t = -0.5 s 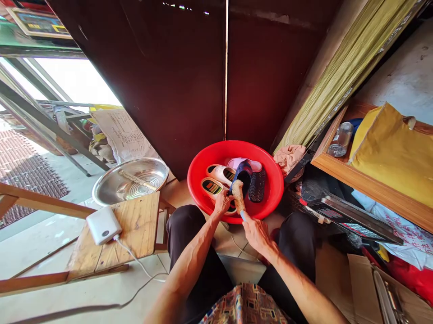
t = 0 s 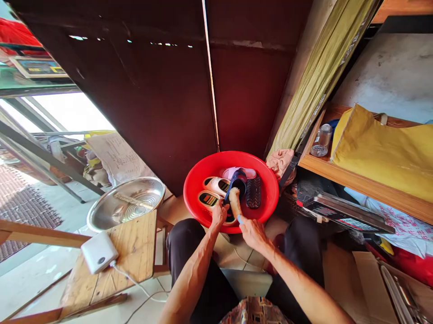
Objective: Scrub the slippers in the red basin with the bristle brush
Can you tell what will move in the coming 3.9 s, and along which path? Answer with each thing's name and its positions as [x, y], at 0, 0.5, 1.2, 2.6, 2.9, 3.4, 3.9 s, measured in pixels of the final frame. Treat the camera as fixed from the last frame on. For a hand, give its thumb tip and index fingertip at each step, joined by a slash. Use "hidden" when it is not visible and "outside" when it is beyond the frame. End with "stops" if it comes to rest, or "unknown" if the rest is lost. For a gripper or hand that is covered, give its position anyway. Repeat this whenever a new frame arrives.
bristle brush with blue handle: [236, 205] [236, 199] [239, 205] [239, 185] [250, 179] [253, 185] [248, 186]
right hand: [243, 224]/[239, 217] [241, 213]/[239, 214] [247, 218]/[244, 216] [256, 198]/[251, 192] [257, 189]/[254, 187] [263, 193]/[259, 191] [260, 195]/[256, 192]

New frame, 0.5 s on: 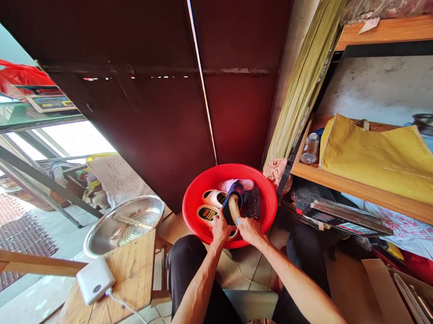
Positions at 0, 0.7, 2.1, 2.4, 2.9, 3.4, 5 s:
bristle brush with blue handle: [235, 211] [239, 216] [237, 196] [248, 189] [252, 195] [247, 196] [247, 186]
left hand: [230, 224]/[221, 208] [233, 219]/[230, 204] unknown
right hand: [240, 224]/[239, 226] [247, 229]/[244, 227] [255, 208]/[250, 202] [255, 198]/[253, 196] [262, 202]/[259, 201] [259, 205]/[255, 202] [256, 196]/[252, 193]

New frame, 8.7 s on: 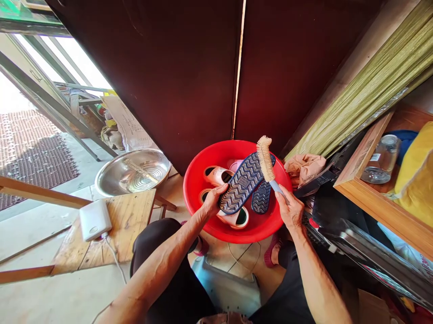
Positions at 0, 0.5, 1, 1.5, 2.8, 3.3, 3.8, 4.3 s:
bristle brush with blue handle: [267, 165] [259, 175] [236, 201] [245, 192] [246, 181] [261, 173] [256, 181] [263, 180]
navy blue slipper: hidden hidden [224, 171] [224, 172] [236, 186] [239, 193] [234, 193] [241, 186]
right hand: [278, 193]/[276, 185] [268, 195]/[266, 189] [260, 217]/[252, 211] [264, 212]/[259, 204] [258, 201]/[256, 194] [270, 187]/[269, 186] [267, 199]/[265, 193] [270, 199]/[268, 193]

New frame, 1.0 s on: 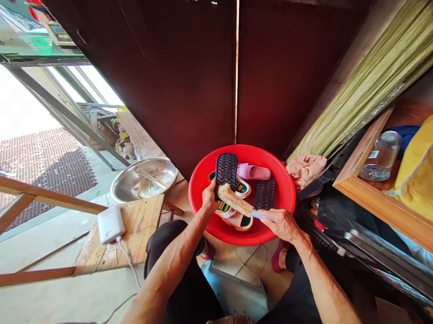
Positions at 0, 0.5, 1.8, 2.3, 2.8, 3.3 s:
bristle brush with blue handle: [238, 203] [247, 194] [248, 184] [263, 175] [257, 183] [265, 182]
navy blue slipper: [226, 175] [226, 175] [238, 188] [241, 195] [236, 196] [242, 189]
left hand: [216, 176]/[220, 177] [220, 178]/[222, 183] [232, 187]/[233, 193] [239, 197]/[238, 198] [239, 197]/[232, 198] [241, 200]/[236, 198]
right hand: [262, 218]/[254, 213] [266, 213]/[262, 206] [261, 203]/[258, 197] [272, 188]/[271, 188] [269, 201]/[268, 195] [272, 201]/[271, 195]

